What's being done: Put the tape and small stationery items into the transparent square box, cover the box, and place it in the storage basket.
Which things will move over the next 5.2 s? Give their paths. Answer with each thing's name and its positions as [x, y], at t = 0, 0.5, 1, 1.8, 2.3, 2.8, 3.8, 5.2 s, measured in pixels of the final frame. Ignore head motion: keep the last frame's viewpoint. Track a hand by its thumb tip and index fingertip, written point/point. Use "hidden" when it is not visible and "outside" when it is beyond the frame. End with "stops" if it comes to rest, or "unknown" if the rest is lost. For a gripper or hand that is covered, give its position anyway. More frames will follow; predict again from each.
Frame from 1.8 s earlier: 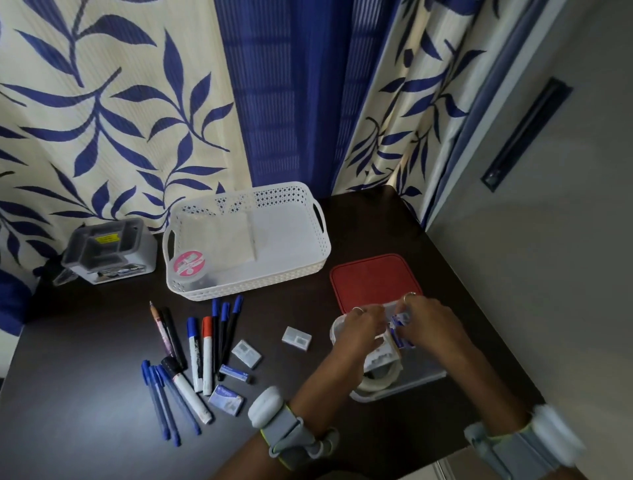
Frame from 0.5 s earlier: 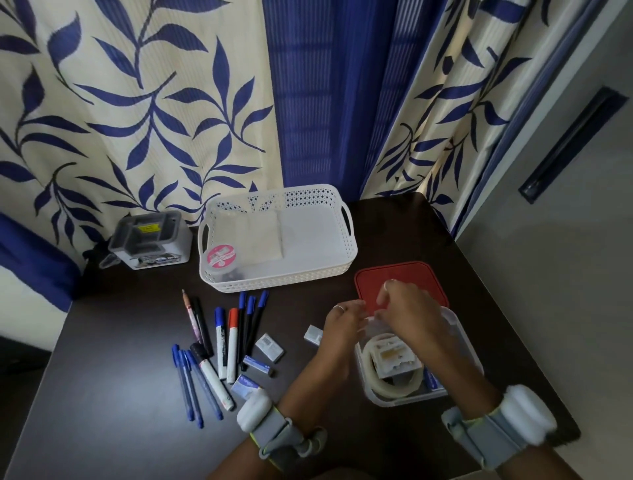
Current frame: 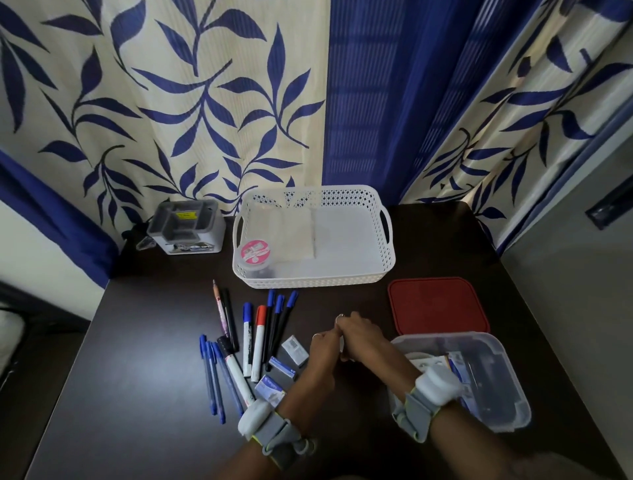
small white and blue staple box: [341, 343] [336, 326] [402, 315] [462, 360] [463, 359] hidden hidden hidden
small white and blue staple box: [295, 350] [295, 350] [295, 350] [295, 350] [295, 350] [295, 350] [300, 335] [472, 385]
left hand: [339, 332]/[346, 342] [332, 322]/[340, 331] [389, 300]/[412, 310] [418, 329]/[435, 343] [401, 325]/[423, 340] [357, 329]/[367, 332] [292, 334]/[299, 335] [434, 345]/[445, 349]
right hand: [345, 351]/[340, 328] [334, 323]/[339, 314] [397, 312]/[392, 297] [462, 361]/[465, 355] [454, 356]/[460, 361] [373, 314]/[377, 316] [300, 346]/[297, 331] [471, 394]/[474, 387]

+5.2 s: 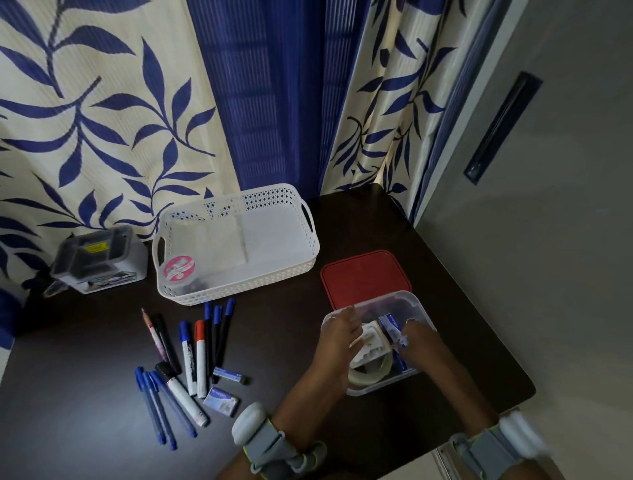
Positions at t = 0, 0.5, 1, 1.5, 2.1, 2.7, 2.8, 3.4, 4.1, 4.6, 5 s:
narrow blue eraser box: [229, 375] [229, 375] [229, 375] [229, 375] [223, 368] [270, 326] [285, 317] [391, 320] [391, 320] hidden hidden
left hand: [354, 311]/[364, 312] [344, 309]/[354, 310] [325, 311]/[335, 310] [265, 330]/[265, 334] [214, 367]/[217, 370] [263, 319]/[278, 317] [279, 309]/[295, 306] [334, 306]/[345, 303] [321, 307]/[335, 305] [318, 312]/[331, 311] [314, 315]/[327, 312]
right hand: [400, 347]/[403, 340] [399, 346]/[403, 331] [399, 340]/[401, 327] [286, 325]/[290, 311] [222, 372]/[229, 365] [260, 326]/[255, 311] [277, 321]/[270, 297] [387, 327]/[388, 313] [391, 322]/[392, 317] [394, 324]/[387, 335] [385, 334]/[381, 338]

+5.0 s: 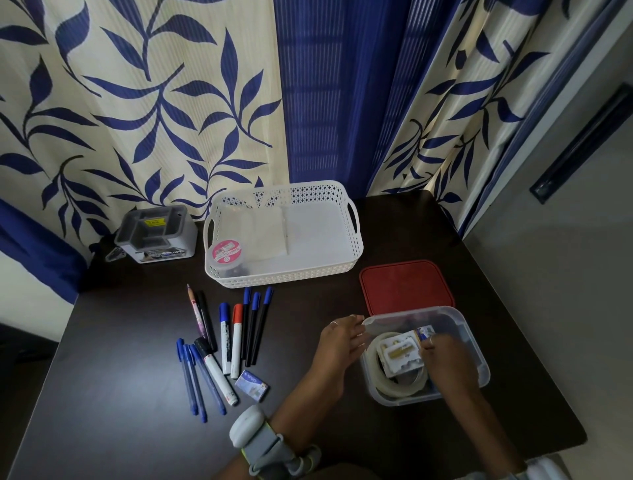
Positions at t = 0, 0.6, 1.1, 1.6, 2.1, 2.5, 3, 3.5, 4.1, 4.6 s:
small blue and white flat box: [251, 385] [251, 385] [244, 382] [255, 385] [310, 342] [444, 335] [444, 358] [441, 362] hidden hidden
left hand: [355, 317]/[367, 316] [325, 333]/[332, 333] [253, 386]/[263, 384] [259, 386]/[274, 386] [295, 342]/[317, 341] [330, 327]/[349, 330] [333, 328]/[352, 331] [331, 323]/[349, 328] [366, 295]/[381, 302] [364, 277]/[368, 283]
right hand: [423, 348]/[418, 351] [358, 321]/[355, 314] [246, 386]/[248, 380] [261, 382]/[258, 375] [300, 345]/[297, 335] [436, 342]/[432, 328] [438, 363]/[440, 350] [431, 370]/[435, 355] [444, 337]/[444, 331] [441, 284]/[447, 287]

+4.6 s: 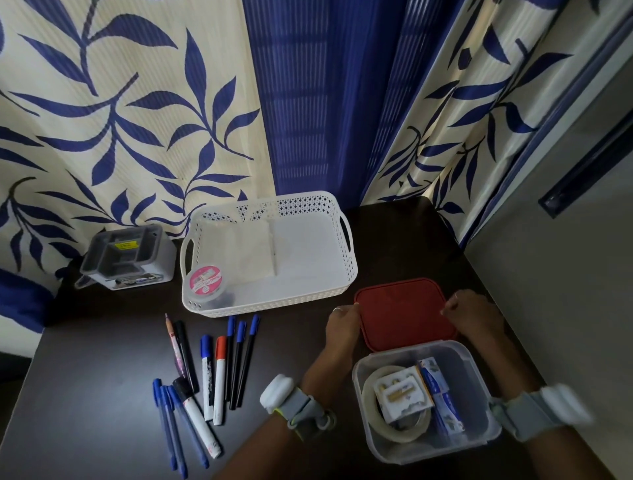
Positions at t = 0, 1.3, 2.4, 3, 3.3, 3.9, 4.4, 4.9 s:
red lid: [405, 313] [430, 359] [422, 395] [351, 409] [341, 412] stops
transparent square box: [424, 401] [424, 401] [424, 426] [351, 437] [341, 438] [339, 433] stops
left hand: [358, 307]/[363, 316] [367, 360]/[360, 329] [368, 385]/[352, 354] [293, 409]/[279, 375] [285, 418]/[273, 386] [376, 414]/[352, 374] [384, 420]/[359, 381] [382, 417]/[359, 375]
right hand: [443, 310]/[450, 312] [464, 334]/[467, 318] [464, 355]/[468, 342] [393, 364]/[396, 349] [385, 368]/[388, 351] [392, 376]/[396, 362] [392, 378]/[395, 363] [374, 352]/[368, 362]

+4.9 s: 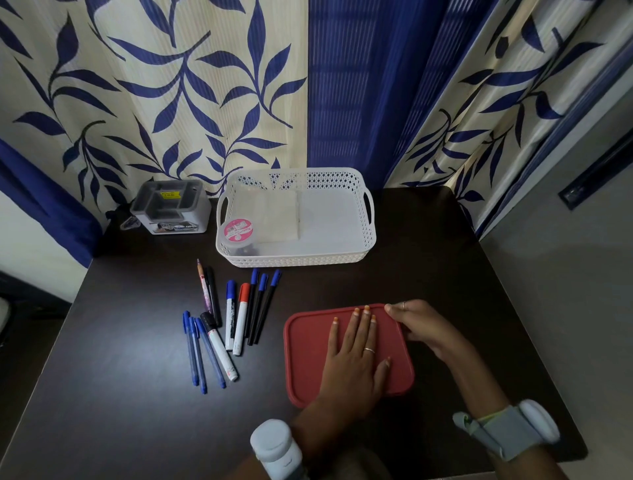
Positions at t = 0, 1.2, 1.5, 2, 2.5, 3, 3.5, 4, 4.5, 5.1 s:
left hand: [385, 360]/[368, 325] [385, 361]/[368, 325] [371, 346]/[371, 313] [315, 327]/[316, 303] [304, 307]/[285, 335] [304, 309]/[290, 333] [313, 364]/[296, 386] [306, 386]/[304, 414] [306, 382]/[302, 413] [299, 343]/[285, 355]
right hand: [384, 306]/[378, 316] [405, 380]/[401, 366] [393, 367]/[401, 324] [328, 359]/[340, 316] [325, 353]/[343, 316] [323, 353]/[343, 316] [323, 353]/[343, 316] [322, 352]/[344, 316] [321, 347]/[342, 318] [398, 330]/[405, 319]

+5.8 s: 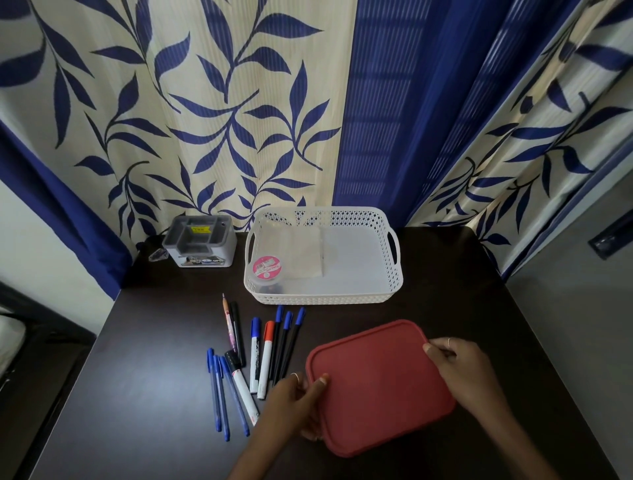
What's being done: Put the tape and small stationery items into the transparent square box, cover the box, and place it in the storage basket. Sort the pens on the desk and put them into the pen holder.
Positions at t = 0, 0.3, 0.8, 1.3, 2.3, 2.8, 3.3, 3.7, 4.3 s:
red lid: [381, 386] [376, 339] [366, 246] [363, 231] [360, 240] stops
transparent square box: [381, 396] [376, 354] [367, 269] [366, 255] [363, 262] stops
black pen with blue cap: [293, 341] [293, 341] [293, 341] [293, 341] [293, 341] [295, 335] [296, 329] [298, 325] [306, 325]
left hand: [329, 377]/[311, 398] [316, 327]/[314, 364] [302, 258]/[355, 292] [320, 241]/[367, 268] [326, 250]/[364, 273] [309, 253]/[348, 267] [263, 299]/[300, 312] [265, 341]/[283, 356] [266, 346]/[278, 356]
right hand: [426, 344]/[423, 341] [411, 277]/[408, 273] [373, 189]/[374, 198] [350, 195]/[348, 198] [348, 208]/[344, 212] [323, 213]/[316, 209] [291, 302]/[281, 297] [289, 361]/[284, 343] [308, 357]/[304, 353]

